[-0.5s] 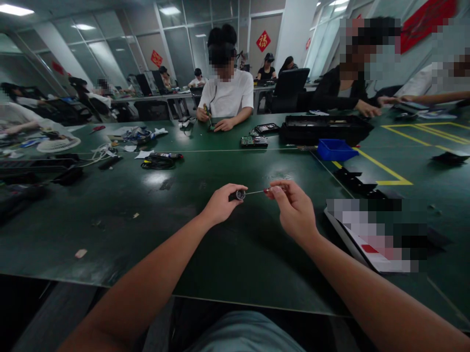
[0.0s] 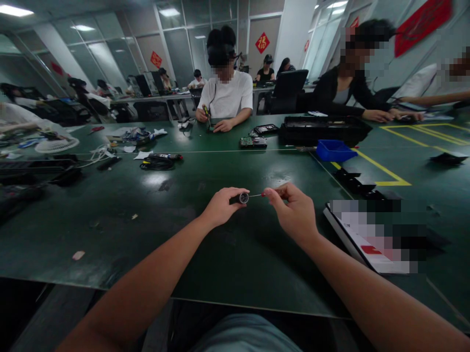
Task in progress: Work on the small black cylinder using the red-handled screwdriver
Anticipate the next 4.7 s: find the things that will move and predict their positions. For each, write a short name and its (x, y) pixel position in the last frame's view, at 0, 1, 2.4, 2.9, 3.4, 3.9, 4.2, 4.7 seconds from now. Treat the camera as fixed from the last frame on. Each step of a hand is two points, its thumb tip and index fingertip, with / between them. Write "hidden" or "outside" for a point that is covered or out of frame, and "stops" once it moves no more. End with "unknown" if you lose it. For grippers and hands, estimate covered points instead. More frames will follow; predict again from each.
right hand: (267, 189)/(270, 197) (267, 193)/(261, 193) (264, 191)/(278, 209) (261, 194)/(271, 206) (260, 195)/(272, 209) (261, 194)/(272, 207) (261, 195)/(268, 203) (264, 198)/(261, 196)

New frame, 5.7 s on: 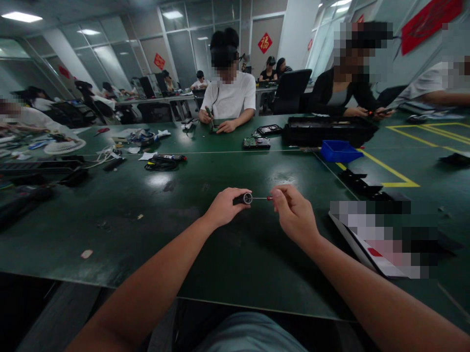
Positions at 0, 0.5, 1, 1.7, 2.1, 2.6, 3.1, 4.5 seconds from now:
right hand: (274, 192)/(270, 195) (278, 191)/(272, 191) (277, 189)/(275, 187) (281, 184)/(275, 188) (272, 189)/(272, 194) (272, 193)/(269, 192) (274, 191)/(270, 187) (273, 189)/(272, 193)

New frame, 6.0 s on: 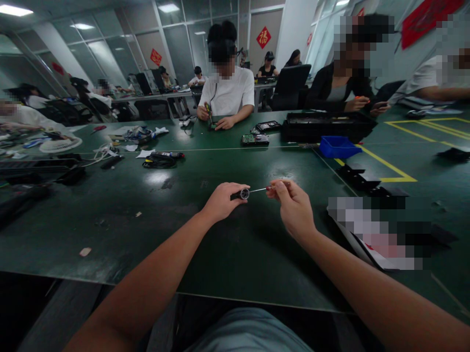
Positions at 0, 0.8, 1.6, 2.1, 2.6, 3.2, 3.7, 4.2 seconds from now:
red-handled screwdriver: (268, 188) (270, 187) (266, 189) (272, 187) (270, 189) (271, 190) (279, 185) (279, 185)
small black cylinder with silver rim: (241, 195) (240, 192) (239, 192) (239, 193) (239, 193) (235, 186) (236, 186) hidden
small round metal insert: hidden hidden hidden hidden (244, 193) (255, 197) (255, 197) hidden
left hand: (246, 199)/(251, 188) (245, 198)/(249, 186) (244, 198)/(247, 186) (244, 200)/(248, 187) (244, 201)/(247, 188) (242, 193)/(241, 181) (246, 187)/(245, 188) (256, 195)/(254, 197)
right hand: (277, 182)/(270, 184) (278, 181)/(272, 184) (271, 186)/(267, 187) (279, 182)/(275, 184) (276, 185)/(272, 186) (277, 184)/(273, 187) (287, 184)/(282, 182) (289, 184)/(284, 181)

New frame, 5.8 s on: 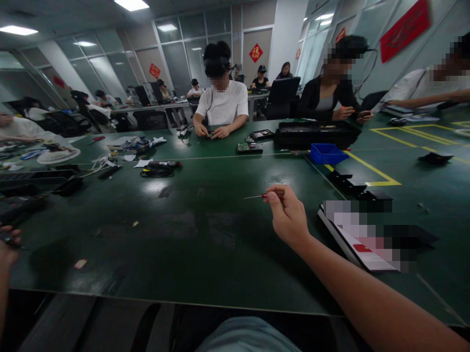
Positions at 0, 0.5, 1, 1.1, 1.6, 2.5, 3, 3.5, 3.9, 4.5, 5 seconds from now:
small black cylinder with silver rim: hidden hidden (92, 198) (123, 193) (231, 194) (240, 202) stops
right hand: (271, 193)/(267, 192) (270, 193)/(266, 192) (270, 193)/(266, 193) (270, 193)/(266, 193) (269, 193)/(266, 195) (272, 193)/(267, 190) (274, 191)/(269, 190) (271, 190)/(268, 191) (262, 195)/(273, 206) (263, 197)/(259, 197) (265, 196)/(261, 195)

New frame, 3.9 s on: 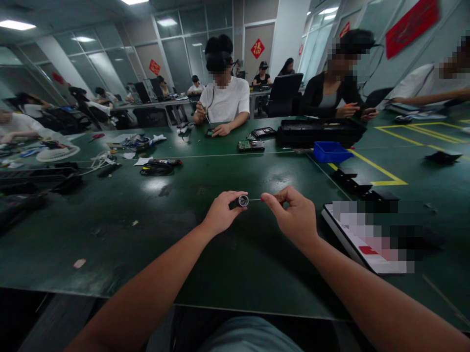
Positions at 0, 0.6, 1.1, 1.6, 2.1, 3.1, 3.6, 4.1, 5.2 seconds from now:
red-handled screwdriver: (262, 199) (262, 199) (263, 200) (270, 194) (267, 194) (264, 200) (265, 197) (271, 194) (263, 197)
right hand: (264, 195)/(276, 206) (265, 197)/(262, 197) (268, 196)/(263, 195) (279, 183)/(272, 191) (275, 188)/(269, 190) (268, 194)/(264, 199) (273, 190)/(269, 189) (280, 184)/(274, 190) (267, 193)/(265, 194)

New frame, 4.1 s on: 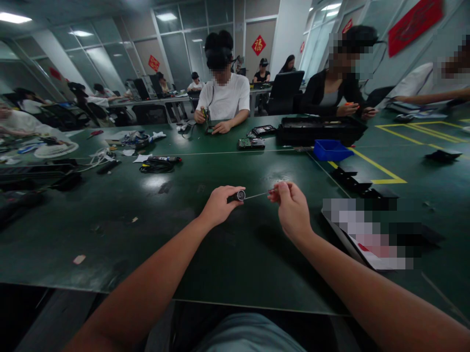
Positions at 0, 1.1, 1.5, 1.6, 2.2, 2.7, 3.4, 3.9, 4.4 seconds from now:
red-handled screwdriver: (270, 192) (262, 194) (263, 196) (262, 196) (268, 192) (265, 191) (264, 194) stops
small black cylinder with silver rim: (237, 197) (238, 199) (239, 199) (237, 197) (237, 195) (236, 196) (237, 198) (217, 183) (239, 200)
left hand: (241, 201)/(245, 188) (243, 205)/(247, 192) (243, 204)/(247, 192) (242, 204)/(246, 192) (241, 201)/(245, 187) (241, 202)/(245, 189) (242, 204)/(245, 192) (227, 176)/(226, 180) (243, 205)/(243, 203)
right hand: (280, 181)/(273, 187) (266, 190)/(264, 191) (269, 189)/(263, 193) (269, 189)/(263, 196) (278, 181)/(272, 188) (273, 186)/(268, 188) (269, 188)/(266, 191) stops

